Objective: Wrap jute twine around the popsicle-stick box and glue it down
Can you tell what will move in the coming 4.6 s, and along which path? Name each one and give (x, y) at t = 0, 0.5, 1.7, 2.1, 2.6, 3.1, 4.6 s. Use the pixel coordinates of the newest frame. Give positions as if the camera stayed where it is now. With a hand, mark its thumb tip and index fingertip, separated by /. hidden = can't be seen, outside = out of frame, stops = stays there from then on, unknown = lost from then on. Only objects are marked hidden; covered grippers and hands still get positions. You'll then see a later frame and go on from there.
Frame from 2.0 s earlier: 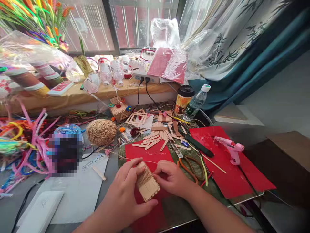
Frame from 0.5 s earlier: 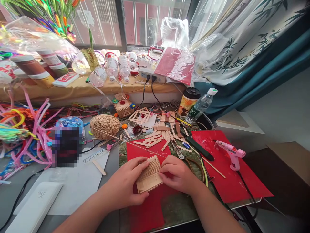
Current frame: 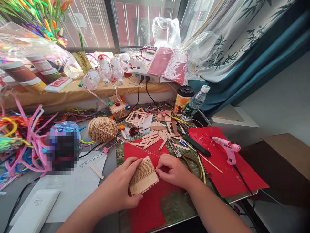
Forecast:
left hand: (137, 193)/(143, 161) (145, 173)/(143, 165) (148, 174)/(141, 163) (145, 178)/(141, 166) (145, 183)/(146, 158) (147, 188)/(144, 153) (132, 176)/(132, 167)

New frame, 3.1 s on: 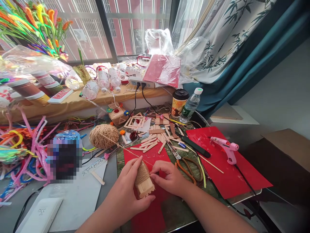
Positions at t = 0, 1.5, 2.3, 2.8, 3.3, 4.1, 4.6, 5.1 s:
twine-wrapped popsicle-stick box: (144, 181) (142, 176) (144, 174) (139, 175) stops
ball of jute twine: (104, 137) (104, 137) (104, 137) (104, 137) (115, 135) (102, 127) stops
left hand: (147, 192)/(142, 157) (132, 180)/(132, 172) (145, 186)/(143, 159) (125, 161)/(126, 153) (120, 143)/(109, 125) (100, 135)/(94, 120) (97, 124)/(90, 124) (109, 135)/(106, 133)
right hand: (151, 176)/(153, 179) (156, 172)/(158, 176) (153, 171)/(153, 172) (155, 170)/(147, 170) (156, 171)/(149, 171) stops

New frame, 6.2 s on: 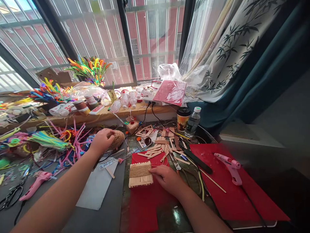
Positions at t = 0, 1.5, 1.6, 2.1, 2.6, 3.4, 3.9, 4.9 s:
twine-wrapped popsicle-stick box: (140, 174) (140, 174) (140, 174) (140, 174) (140, 174) (140, 174) (140, 174) (148, 176)
ball of jute twine: (115, 139) (110, 130) (110, 130) (113, 128) (118, 135) (111, 125) stops
left hand: (115, 136)/(115, 133) (137, 137)/(135, 141) (143, 153)/(137, 157) (120, 132)/(113, 122) (113, 125)/(113, 123) (120, 121)/(121, 121) (122, 108)/(122, 108) (148, 188)/(153, 159)

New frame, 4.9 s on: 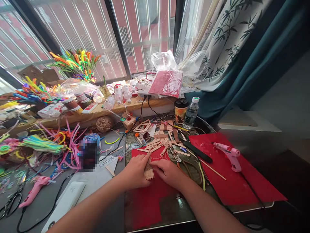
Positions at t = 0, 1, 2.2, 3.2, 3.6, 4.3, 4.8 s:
twine-wrapped popsicle-stick box: (148, 172) (147, 167) (146, 171) (151, 168) (147, 166) (146, 168) (148, 165)
left hand: (149, 183)/(152, 155) (148, 164)/(146, 154) (141, 186)/(137, 162) (152, 179)/(153, 156) (147, 177)/(142, 154) (153, 185)/(149, 151) (146, 175)/(140, 152)
right hand: (156, 169)/(149, 165) (154, 168)/(157, 170) (156, 171)/(155, 174) (158, 166)/(157, 169) (158, 164)/(157, 167) (151, 168)/(154, 171) (156, 166)/(156, 169)

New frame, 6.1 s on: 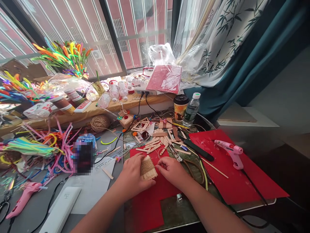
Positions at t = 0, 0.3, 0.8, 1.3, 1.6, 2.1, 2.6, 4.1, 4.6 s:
left hand: (152, 181)/(146, 157) (152, 178)/(148, 155) (151, 181)/(141, 157) (152, 183)/(143, 157) (148, 188)/(141, 154) (155, 185)/(153, 159) (149, 183)/(140, 161) (149, 179)/(150, 156) (155, 185)/(144, 159)
right hand: (157, 166)/(158, 169) (157, 167)/(158, 170) (158, 168)/(160, 170) (155, 170)/(158, 171) (155, 171)/(158, 172) (155, 174)/(157, 174) (160, 173)/(160, 175) (160, 166)/(159, 168) (160, 167)/(162, 169)

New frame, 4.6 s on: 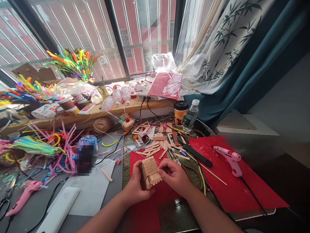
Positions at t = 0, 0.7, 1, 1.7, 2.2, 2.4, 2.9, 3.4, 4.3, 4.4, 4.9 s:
twine-wrapped popsicle-stick box: (151, 173) (149, 173) (147, 174) (146, 178) (142, 176) (143, 176) (148, 169) (146, 173) (146, 173) (146, 172) (152, 170)
left hand: (153, 189)/(144, 162) (154, 189)/(146, 155) (153, 186)/(144, 160) (148, 188)/(143, 161) (137, 190)/(136, 165) (140, 188)/(140, 161) (149, 181)/(144, 156) (151, 187)/(140, 157) (143, 186)/(136, 165) (143, 185)/(136, 162) (154, 183)/(151, 156)
right hand: (159, 170)/(160, 172) (154, 173)/(158, 174) (154, 174)/(157, 175) (154, 181)/(154, 183) (158, 175)/(158, 177) (157, 175)/(157, 177) (157, 170)/(158, 172) (155, 174)/(156, 176) (159, 174)/(158, 176) (159, 173)/(158, 176) (162, 168)/(161, 171)

